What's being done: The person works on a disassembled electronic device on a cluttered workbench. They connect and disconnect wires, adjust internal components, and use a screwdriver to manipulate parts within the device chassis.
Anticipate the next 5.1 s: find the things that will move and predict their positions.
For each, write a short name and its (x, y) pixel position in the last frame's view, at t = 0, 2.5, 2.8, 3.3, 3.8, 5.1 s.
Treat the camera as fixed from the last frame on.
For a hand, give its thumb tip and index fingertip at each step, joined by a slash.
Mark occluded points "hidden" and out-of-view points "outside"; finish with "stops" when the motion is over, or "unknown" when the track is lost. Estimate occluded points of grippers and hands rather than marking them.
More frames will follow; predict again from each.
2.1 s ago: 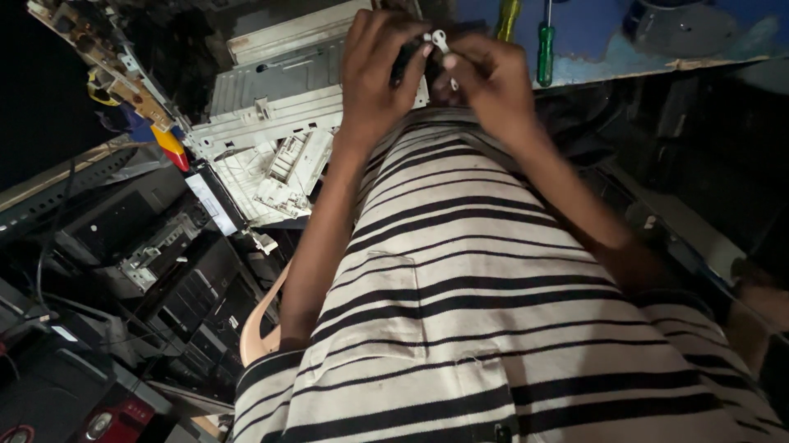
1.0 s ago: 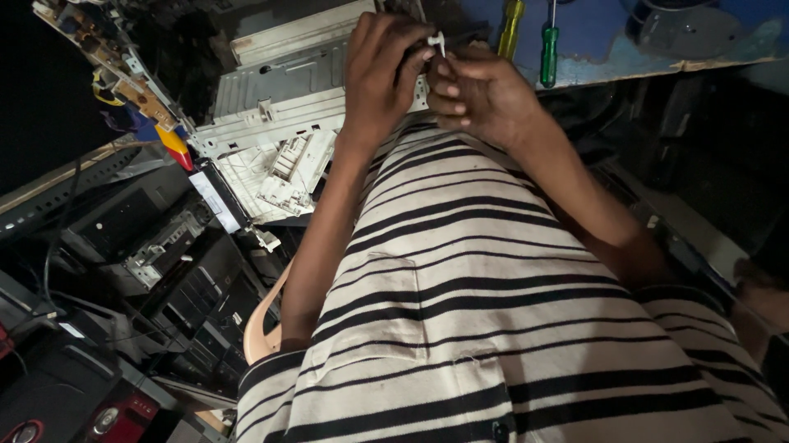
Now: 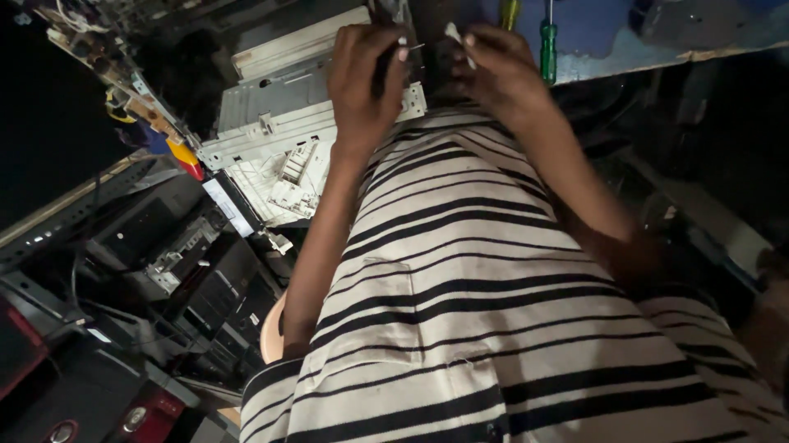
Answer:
open printer chassis: (281, 52) (265, 54) (267, 53) (269, 40) (277, 25) (255, 58)
left hand: (402, 48)/(396, 32) outside (386, 4)/outside (432, 67)/(436, 38) (447, 56)/(449, 23) (242, 144)/(232, 134)
right hand: (470, 43)/(464, 37) (403, 13)/(403, 14) (399, 8)/(400, 6) unknown

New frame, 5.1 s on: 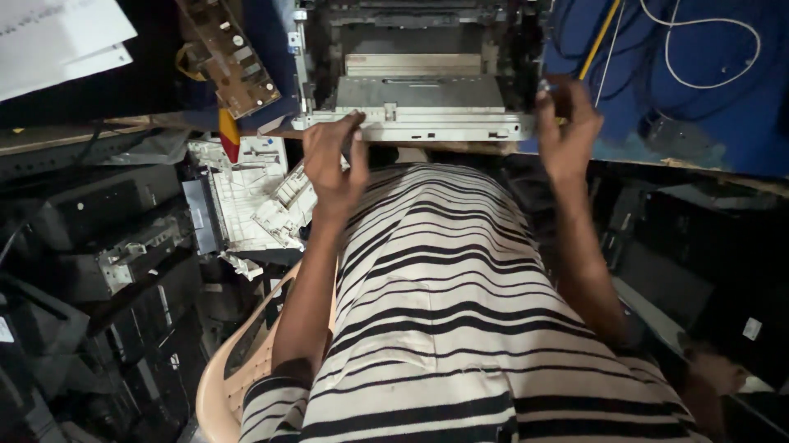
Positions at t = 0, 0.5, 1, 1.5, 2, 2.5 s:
left hand: (355, 130)/(358, 116) (310, 117)/(308, 103) (300, 100)/(288, 80) (318, 97)/(293, 70) stops
right hand: (545, 93)/(552, 80) (583, 18)/(582, 15) (585, 19)/(578, 25) (542, 127)/(549, 124) (572, 64)/(576, 60) (560, 66)/(566, 48)

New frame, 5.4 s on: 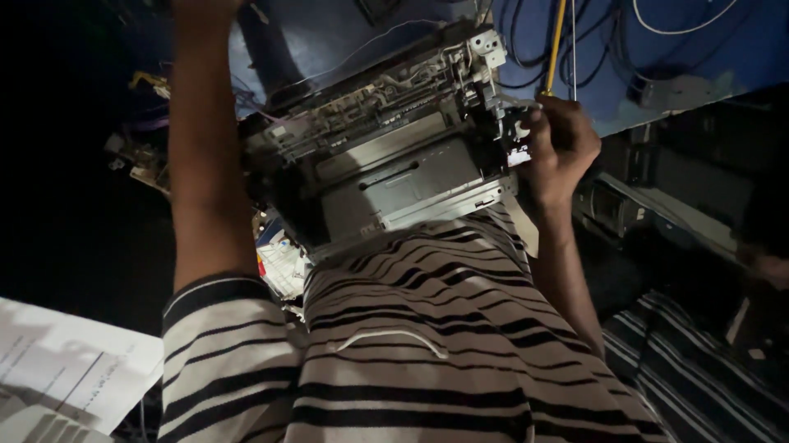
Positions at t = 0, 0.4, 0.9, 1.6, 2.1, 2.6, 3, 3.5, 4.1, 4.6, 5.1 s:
small white plastic lever: hidden hidden (483, 127) (566, 92) (566, 110) (530, 108) (521, 101) (526, 75) (532, 84) (510, 88) (519, 80)
grey plastic link arm: (518, 103) (522, 90) (525, 90) (530, 69) (523, 76) (523, 86) (541, 84) (538, 84) (522, 86) (534, 95) (529, 94)
right hand: (538, 112)/(539, 102) (546, 96)/(550, 82) (544, 96)/(548, 83) (569, 69)/(567, 58) (559, 76)/(560, 64) (553, 95)/(555, 78) (551, 91)/(552, 76) (550, 90)/(547, 76) (557, 94)/(558, 82) (566, 104)/(569, 92) (567, 106)/(569, 94)

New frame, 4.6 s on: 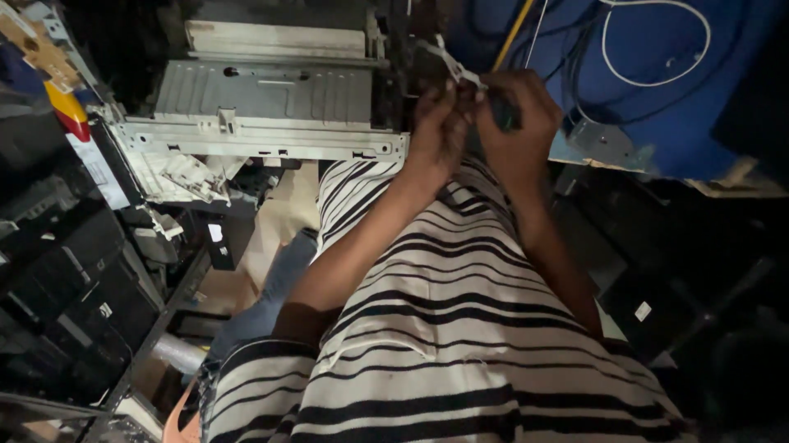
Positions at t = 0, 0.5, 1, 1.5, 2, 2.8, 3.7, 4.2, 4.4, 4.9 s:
small white plastic lever: (448, 59) (457, 53) (450, 55) (449, 55) (456, 55) (454, 70) (437, 53) (434, 58) (419, 93) (419, 93)
grey plastic link arm: (452, 63) (449, 61) (449, 65) (444, 64) (439, 62) (440, 69) (442, 77) (437, 85) (409, 68) hidden
left hand: (452, 88)/(459, 83) (451, 81)/(456, 84) (452, 84)/(457, 78) (452, 84)/(461, 89) (454, 100)/(464, 87) (451, 93)/(452, 82) (439, 92)/(448, 85) (443, 136)/(466, 139) (436, 171)/(452, 164) (366, 196)/(385, 181)
right hand: (482, 91)/(488, 78) (483, 96)/(489, 82) (477, 101)/(487, 87) (473, 108)/(481, 95) (470, 115)/(465, 87) (473, 111)/(475, 96) (461, 112)/(471, 92) (451, 116)/(461, 102) (445, 119)/(454, 105) (438, 119)/(443, 106)

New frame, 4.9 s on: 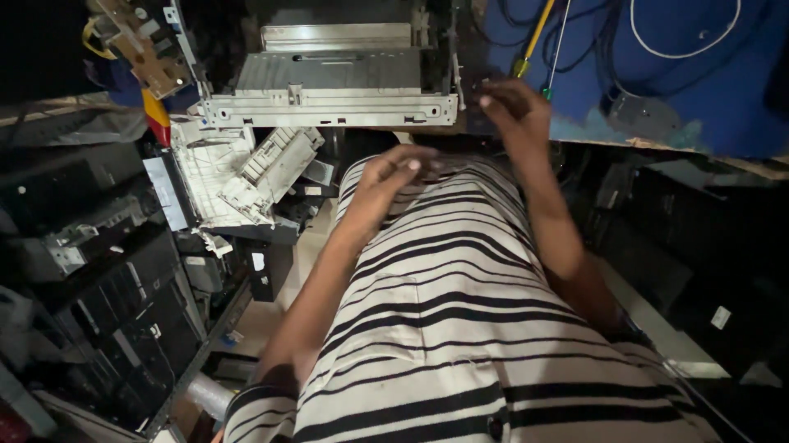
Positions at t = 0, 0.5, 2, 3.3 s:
left hand: (419, 165)/(435, 154) (361, 154)/(390, 139) (225, 50)/(212, 23) (218, 55)/(211, 31)
right hand: (482, 99)/(486, 86) (496, 89)/(488, 79) (346, 61)/(362, 41) (331, 69)/(343, 58)

